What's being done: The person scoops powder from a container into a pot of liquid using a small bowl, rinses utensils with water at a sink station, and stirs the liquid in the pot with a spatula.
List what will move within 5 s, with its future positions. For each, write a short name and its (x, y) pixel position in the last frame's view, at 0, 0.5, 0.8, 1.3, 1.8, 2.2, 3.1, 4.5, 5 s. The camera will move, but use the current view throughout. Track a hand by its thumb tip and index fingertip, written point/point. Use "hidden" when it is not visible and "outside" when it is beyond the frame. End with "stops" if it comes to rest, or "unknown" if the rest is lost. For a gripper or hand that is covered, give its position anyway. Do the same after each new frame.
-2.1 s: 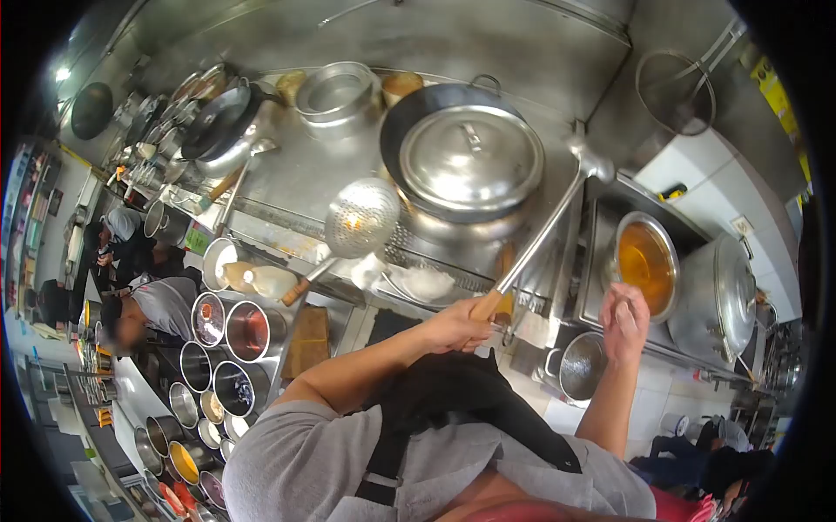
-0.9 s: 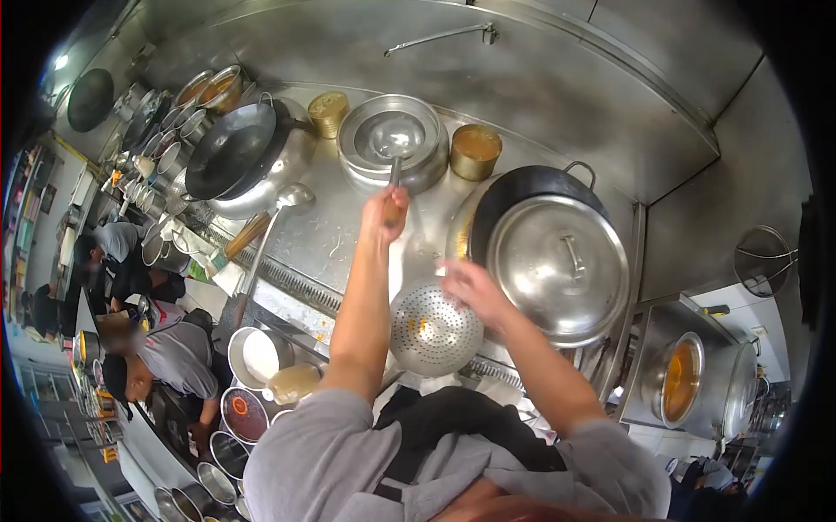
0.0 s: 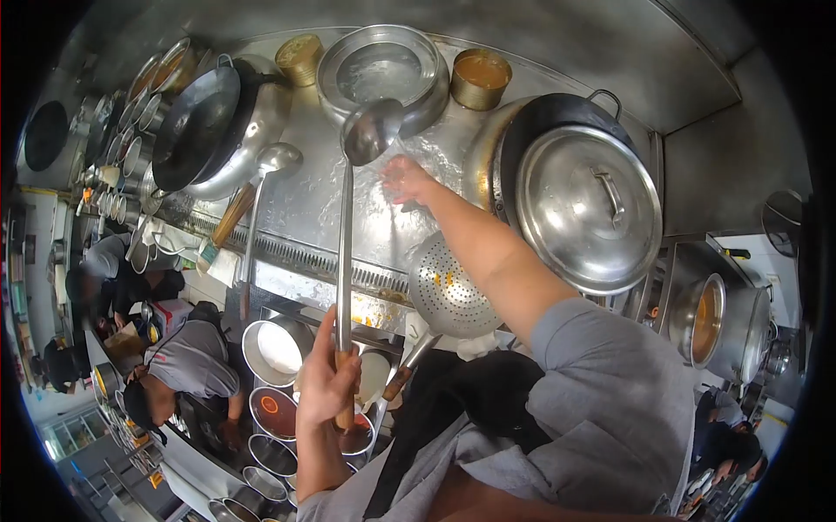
long steel ladle with wooden grip: (346, 235) (369, 104) (384, 116) (370, 228) (423, 257) (611, 262) (652, 376) (652, 364) (652, 364)
left hand: (356, 361)/(332, 310) (382, 139)/(369, 119) (378, 135)/(381, 139) (348, 300)/(356, 264) (414, 321)/(392, 282) (584, 355)/(574, 310) (591, 173)/(570, 147) unknown
right hand: (382, 175)/(387, 179) (409, 207)/(419, 208) (423, 202)/(428, 207) (403, 172)/(400, 170) (485, 279)/(469, 263) (604, 385)/(601, 358) (606, 405)/(603, 402) (569, 423)/(571, 415) (736, 446)/(759, 439)

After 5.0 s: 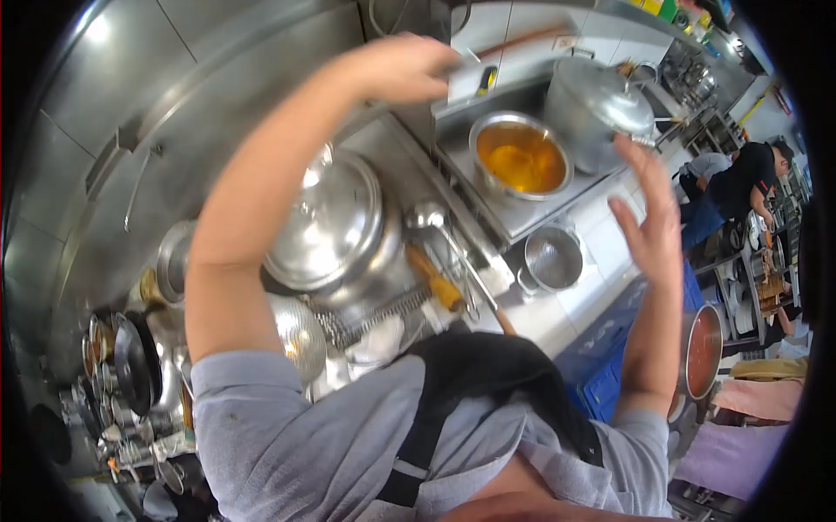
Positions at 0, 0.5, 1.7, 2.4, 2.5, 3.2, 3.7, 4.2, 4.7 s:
large round steel lid: (321, 219) (319, 222) (649, 239) (698, 221) (698, 217) (713, 210) (711, 190) (703, 176) (715, 205)
long steel spatula: (457, 63) (472, 251) (688, 359) (719, 322) (724, 331) (713, 359) (705, 326) (713, 306) (716, 325)
left hand: (450, 92)/(444, 75) (293, 197)/(273, 188) (660, 211)/(661, 172) (705, 189)/(704, 185) (705, 184)/(704, 180) (719, 180)/(719, 179) (713, 165)/(713, 165) (709, 156)/(709, 158) (722, 186)/(722, 187)
right hand: (611, 199)/(620, 142) (523, 316)/(518, 308) (672, 394)/(668, 394) (695, 356)/(697, 358) (703, 362)/(705, 363) (712, 382)/(712, 380) (708, 328)/(704, 332) (714, 306)/(712, 312) (714, 324)/(713, 329)

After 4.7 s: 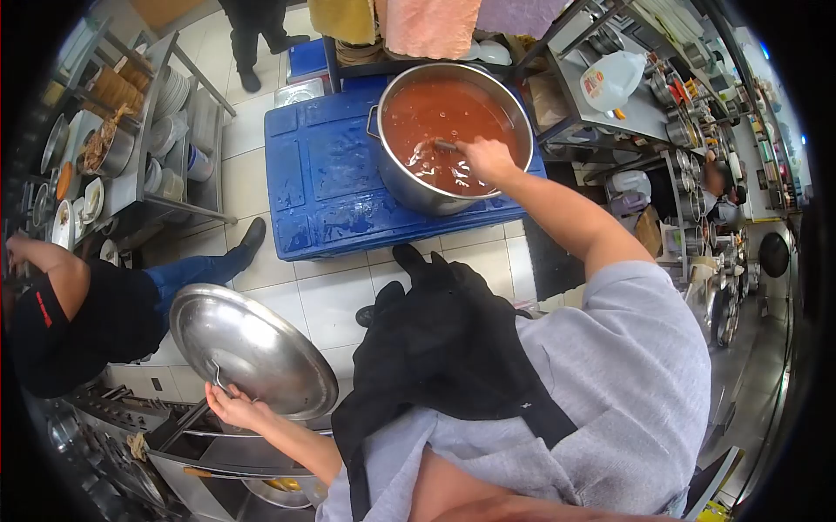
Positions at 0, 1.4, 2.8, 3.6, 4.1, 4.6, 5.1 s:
large round steel lid: (252, 352) (314, 201) (324, 195) stops
long steel spatula: (445, 146) (451, 113) (471, 152) (479, 113) (477, 123) (495, 182) (461, 176)
left hand: (213, 388)/(207, 383) (312, 186)/(299, 184) (314, 307)/(307, 292) (303, 274)/(301, 246) (489, 216)/(548, 200) (474, 286)/(524, 256) (311, 350)/(311, 325)
right hand: (469, 157)/(463, 151) (481, 121)/(477, 113) (498, 164)/(494, 169) (544, 139)/(534, 125) (501, 129)/(498, 122) (526, 191)/(526, 184) (490, 193)/(486, 181)

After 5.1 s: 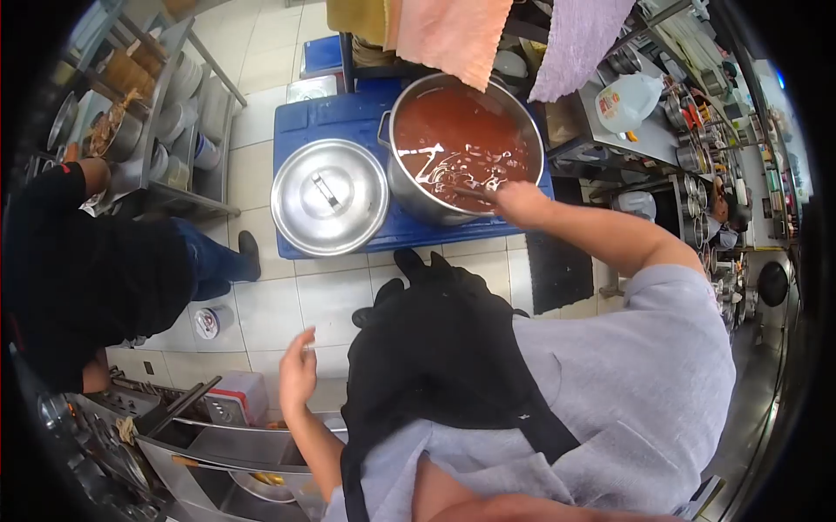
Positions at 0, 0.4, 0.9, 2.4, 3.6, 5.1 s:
long steel spatula: (470, 193) (460, 140) (523, 179) (511, 158) (496, 143) (523, 156)
left hand: (308, 356)/(310, 331) (305, 341)/(303, 314) (293, 366)/(289, 345) (254, 328)/(249, 304) (285, 351)/(282, 331) (310, 374)/(305, 355)
right hand: (498, 213)/(494, 200) (485, 151)/(486, 151) (549, 192)/(548, 189) (539, 174)/(535, 170) (517, 157)/(513, 147) (543, 163)/(539, 155)

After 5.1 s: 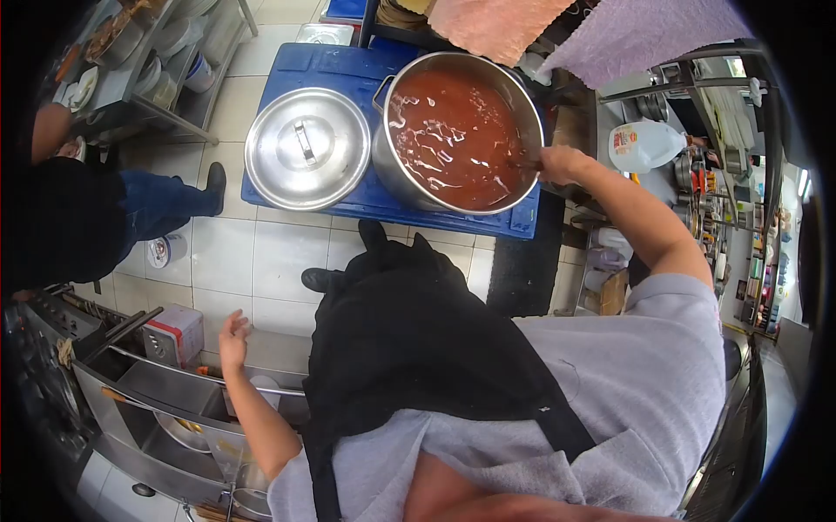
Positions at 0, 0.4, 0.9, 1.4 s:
long steel spatula: (521, 163) (482, 193) (485, 173) (538, 179)
left hand: (242, 332)/(241, 311) (291, 379)/(287, 367) (245, 333)/(244, 310) (242, 304)/(247, 281)
right hand: (539, 177)/(538, 167) (500, 200)/(500, 202) (522, 223)/(514, 211) (570, 253)/(569, 235)

